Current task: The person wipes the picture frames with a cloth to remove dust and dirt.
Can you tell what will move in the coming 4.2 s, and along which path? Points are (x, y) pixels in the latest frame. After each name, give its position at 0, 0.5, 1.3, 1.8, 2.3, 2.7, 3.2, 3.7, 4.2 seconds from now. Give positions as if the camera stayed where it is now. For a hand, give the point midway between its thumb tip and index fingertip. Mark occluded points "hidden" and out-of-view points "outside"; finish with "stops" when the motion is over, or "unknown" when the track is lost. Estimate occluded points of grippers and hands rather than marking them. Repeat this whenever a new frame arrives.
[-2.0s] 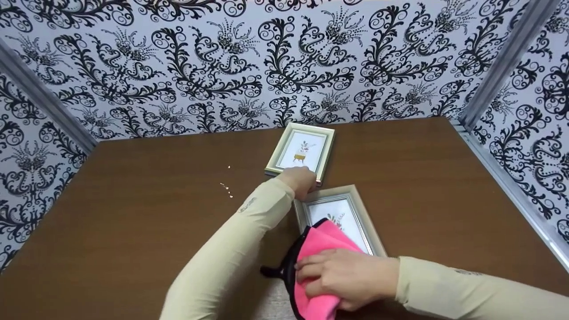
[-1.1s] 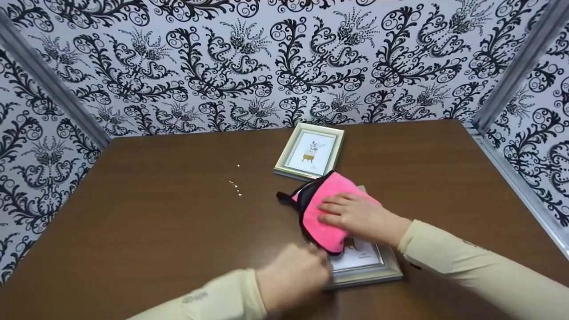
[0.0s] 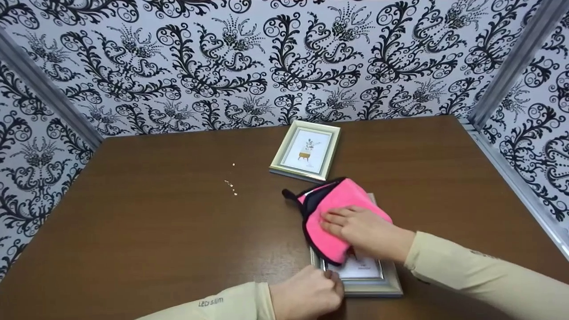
pink cloth with black trim: (341, 218) (340, 210) (318, 204) (320, 202) (382, 181) (403, 173) (413, 170) (415, 173) (417, 177)
gray-beige picture frame: (354, 246) (353, 248) (352, 246) (350, 246) (332, 245) (292, 234) (248, 212) (236, 207) (226, 199)
left hand: (334, 292) (332, 295) (327, 298) (329, 296) (309, 295) (262, 277) (227, 252) (214, 239) (197, 222)
right hand: (336, 230) (330, 225) (306, 224) (308, 220) (390, 178) (405, 172) (416, 164) (421, 168) (423, 173)

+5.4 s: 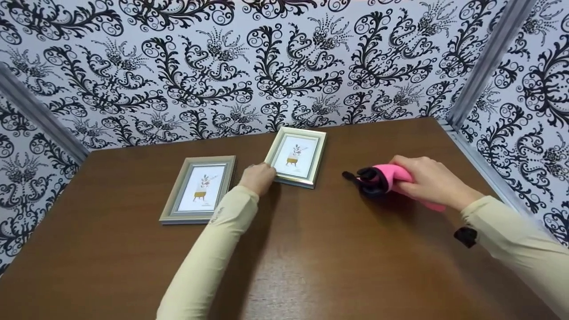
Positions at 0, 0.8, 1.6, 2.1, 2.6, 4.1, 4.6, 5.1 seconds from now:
pink cloth with black trim: (392, 182) (391, 184) (382, 186) (377, 177) (344, 151) (355, 170) (312, 171) (330, 171)
cream picture frame: (295, 156) (306, 174) (313, 205) (315, 210) (327, 221) stops
left hand: (269, 179) (287, 205) (298, 248) (299, 238) (303, 252) (299, 259) stops
right hand: (392, 182) (391, 184) (385, 186) (383, 176) (354, 152) (345, 183) (306, 187) (326, 183)

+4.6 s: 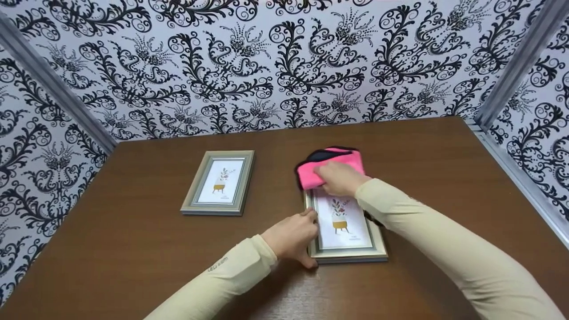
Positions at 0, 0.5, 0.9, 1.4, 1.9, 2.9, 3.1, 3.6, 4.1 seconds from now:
pink cloth with black trim: (330, 168) (348, 169) (369, 178) (329, 182) (356, 183) (342, 182) (363, 180) (368, 195) (373, 223)
right hand: (323, 184) (344, 181) (359, 189) (320, 198) (355, 202) (343, 198) (359, 193) (374, 211) (384, 238)

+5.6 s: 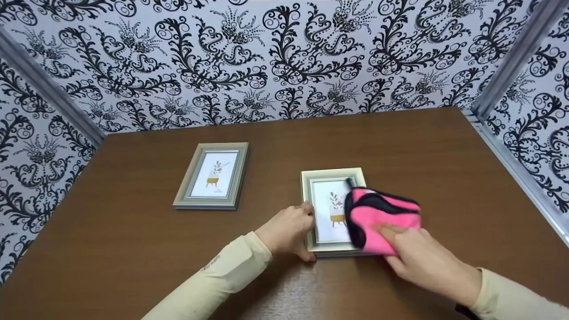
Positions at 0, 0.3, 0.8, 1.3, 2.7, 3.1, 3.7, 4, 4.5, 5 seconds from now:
pink cloth with black trim: (382, 220) (390, 225) (376, 185) (372, 171) (366, 173) (358, 171) (317, 178) (328, 179) (351, 181) (321, 186)
right hand: (382, 245) (389, 241) (374, 188) (368, 180) (361, 188) (347, 181) (309, 192) (332, 202) (340, 205) (332, 211)

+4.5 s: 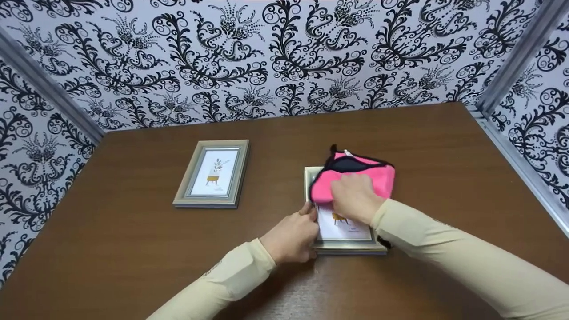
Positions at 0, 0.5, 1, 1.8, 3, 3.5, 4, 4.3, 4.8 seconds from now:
pink cloth with black trim: (353, 180) (323, 184) (362, 195) (341, 197) (367, 198) (340, 206) (375, 210) (355, 212) (351, 222)
left hand: (313, 249) (314, 250) (315, 249) (317, 251) (305, 176) (306, 176) (306, 174) stops
right hand: (342, 203) (333, 210) (365, 218) (346, 217) (361, 219) (330, 225) (367, 230) (347, 234) (354, 243)

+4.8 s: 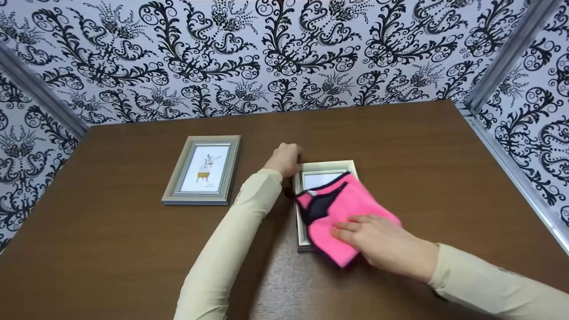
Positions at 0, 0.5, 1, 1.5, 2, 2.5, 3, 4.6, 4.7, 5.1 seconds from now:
pink cloth with black trim: (345, 218) (348, 227) (336, 230) (352, 241) (331, 241) (391, 234) (325, 244) hidden hidden (314, 240)
left hand: (301, 167) (302, 167) (304, 168) (304, 168) (304, 169) (304, 169) (305, 165) (314, 158) stops
right hand: (348, 239) (346, 248) (338, 250) (347, 262) (337, 264) (394, 261) (329, 263) unknown

